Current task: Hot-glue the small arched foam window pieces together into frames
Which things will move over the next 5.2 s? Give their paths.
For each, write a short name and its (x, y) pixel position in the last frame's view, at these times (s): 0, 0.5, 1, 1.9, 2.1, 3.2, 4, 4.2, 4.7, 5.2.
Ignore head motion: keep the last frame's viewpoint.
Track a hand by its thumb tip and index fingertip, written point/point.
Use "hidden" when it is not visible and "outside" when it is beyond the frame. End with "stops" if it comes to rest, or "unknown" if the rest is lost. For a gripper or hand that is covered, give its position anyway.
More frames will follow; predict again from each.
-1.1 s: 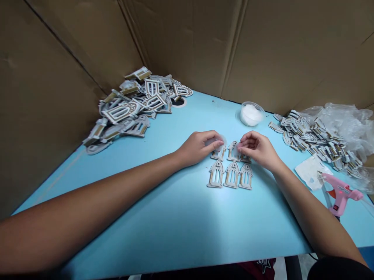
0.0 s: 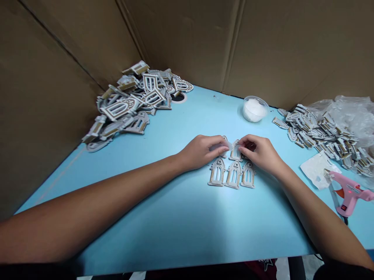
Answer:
stack of translucent sheets: (223, 148) (222, 148) (226, 150) (231, 182) (232, 173) (234, 156) (228, 153) (227, 153) (222, 148) (229, 153)
left hand: (226, 148)/(228, 151) (227, 148)/(227, 151) (231, 152)/(232, 154) (243, 185)/(232, 191) (241, 170)/(233, 175) (234, 151)/(235, 156) (231, 144)/(230, 149) (230, 143)/(230, 148) (229, 138)/(227, 143) (233, 144)/(234, 148)
right hand: (239, 149)/(237, 148) (237, 151)/(242, 152) (230, 149)/(232, 152) (257, 147)/(256, 142) (252, 149)/(250, 146) (247, 156)/(241, 153) (220, 176)/(213, 177) (218, 178)/(212, 178) (218, 186)/(221, 183) (245, 162)/(240, 159)

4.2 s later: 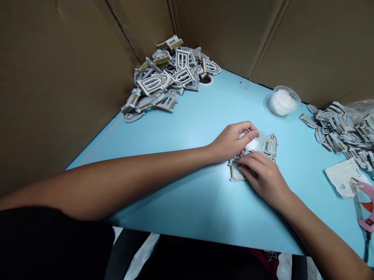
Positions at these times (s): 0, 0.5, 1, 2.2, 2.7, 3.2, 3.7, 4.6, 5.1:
stack of translucent sheets: (253, 142) (249, 137) (255, 143) (262, 139) (261, 154) (263, 156) (264, 166) (272, 173) (277, 176)
left hand: (258, 133)/(256, 138) (259, 127)/(254, 132) (262, 134)/(260, 138) (270, 140)/(257, 145) (271, 156)/(253, 161) (271, 159)/(257, 163) (271, 164)/(261, 170) (271, 232)/(251, 226) (273, 181)/(265, 185)
right hand: (241, 166)/(235, 165) (243, 173)/(244, 171) (272, 155)/(267, 150) (257, 171)/(263, 169) (272, 155)/(272, 151) (269, 156)/(269, 154) (283, 161)/(280, 153) (271, 169)/(276, 172) (282, 178)/(276, 173)

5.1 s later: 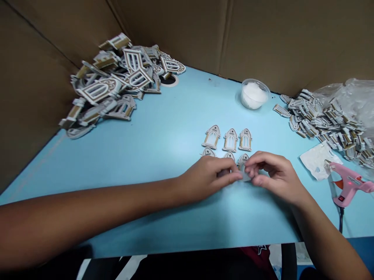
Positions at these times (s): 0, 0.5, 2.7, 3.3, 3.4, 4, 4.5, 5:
pink hot glue gun: (349, 181) (349, 181) (349, 181) (349, 181) (349, 181) (349, 181) outside (317, 154)
arched foam window piece: (212, 137) (212, 137) (210, 137) (211, 138) (209, 138) (214, 137) (213, 138) (206, 124)
stack of translucent sheets: (244, 173) (233, 171) hidden hidden hidden hidden hidden hidden
left hand: (241, 178)/(235, 184) (238, 152)/(235, 160) (210, 129)/(218, 124) (210, 131)/(218, 131) (210, 130)/(218, 131) (217, 131)/(219, 130) (218, 133)/(219, 129) (233, 193)/(245, 180)
right hand: (246, 175)/(243, 170) (235, 171)/(240, 165) unknown

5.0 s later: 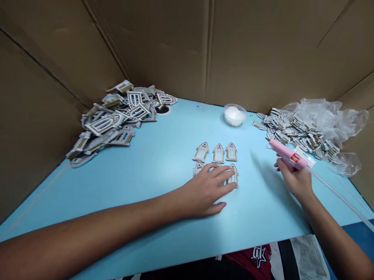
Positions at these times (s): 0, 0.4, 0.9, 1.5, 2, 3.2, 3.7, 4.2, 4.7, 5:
pink hot glue gun: (289, 156) (263, 154) (266, 158) (262, 163) (258, 169) (252, 183) stops
arched foam window piece: (233, 177) (233, 177) (233, 177) (226, 171) (221, 171) stops
left hand: (224, 199)/(233, 185) (220, 187)/(226, 180) (222, 194)/(231, 177) (218, 181)/(221, 178) (218, 181)/(217, 171) (220, 180)/(226, 157) stops
right hand: (277, 161)/(279, 161) (253, 157)/(254, 158) (254, 160)/(255, 157) (253, 167)/(250, 163) (250, 171)/(247, 166) (250, 179)/(244, 181) (250, 178)/(245, 182) (250, 176)/(244, 182) (250, 178)/(243, 179) (250, 178)/(244, 182)

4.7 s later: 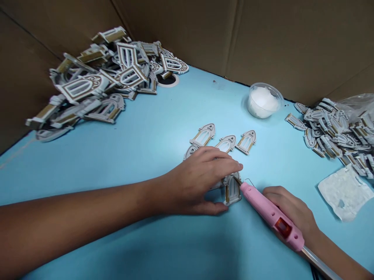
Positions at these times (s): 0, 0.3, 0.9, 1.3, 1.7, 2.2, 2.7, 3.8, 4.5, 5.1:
pink hot glue gun: (272, 215) (272, 216) (272, 218) (273, 218) (273, 219) (268, 228) (297, 200) (298, 187) (298, 187) (278, 215)
arched foam window piece: (232, 189) (231, 190) (232, 190) (231, 191) (232, 190) (233, 191) (234, 189) (239, 199) (230, 190) (229, 185)
left hand: (228, 202)/(241, 172) (228, 203)/(242, 170) (228, 204)/(243, 171) (227, 205)/(243, 171) (227, 204)/(244, 171) (229, 202)/(246, 175) (228, 200)/(241, 169) (223, 204)/(240, 181) (222, 210)/(235, 175) (227, 209)/(235, 172)
right hand: (272, 206)/(260, 205) (272, 206)/(261, 209) (273, 206)/(263, 212) (272, 207)/(260, 207) (272, 207)/(258, 205) (276, 214)/(258, 208) (297, 202)/(286, 191) (291, 190)/(286, 183) (286, 187)/(283, 183) (269, 208)/(263, 211)

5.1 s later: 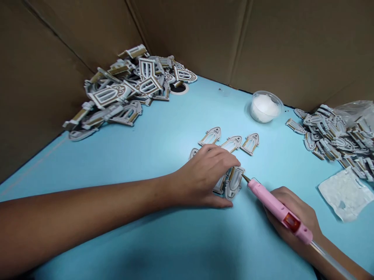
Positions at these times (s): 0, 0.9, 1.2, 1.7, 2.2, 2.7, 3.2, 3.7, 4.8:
pink hot glue gun: (279, 211) (274, 209) (274, 209) (275, 209) (270, 211) (301, 189) (303, 183) (313, 183) (301, 185)
arched foam window piece: (234, 182) (235, 186) (235, 186) (235, 185) (232, 186) (233, 185) (238, 179) (306, 158) (306, 158)
arched foam window piece: (250, 144) (250, 144) (250, 144) (250, 144) (250, 144) (250, 144) (250, 144) (250, 144) (235, 188)
left hand: (232, 205)/(240, 169) (234, 208)/(238, 175) (234, 208)/(237, 176) (235, 206)/(237, 174) (235, 206)/(235, 177) (234, 212)/(237, 177) (226, 191)/(226, 189) (227, 194)/(248, 171) (223, 208)/(232, 185)
right hand: (271, 205)/(266, 208) (270, 206)/(264, 209) (271, 205)/(265, 210) (271, 205)/(262, 204) (271, 208)/(260, 202) (289, 191)/(285, 183) (291, 182)/(288, 177) (295, 182)/(294, 175) (288, 186)/(285, 181)

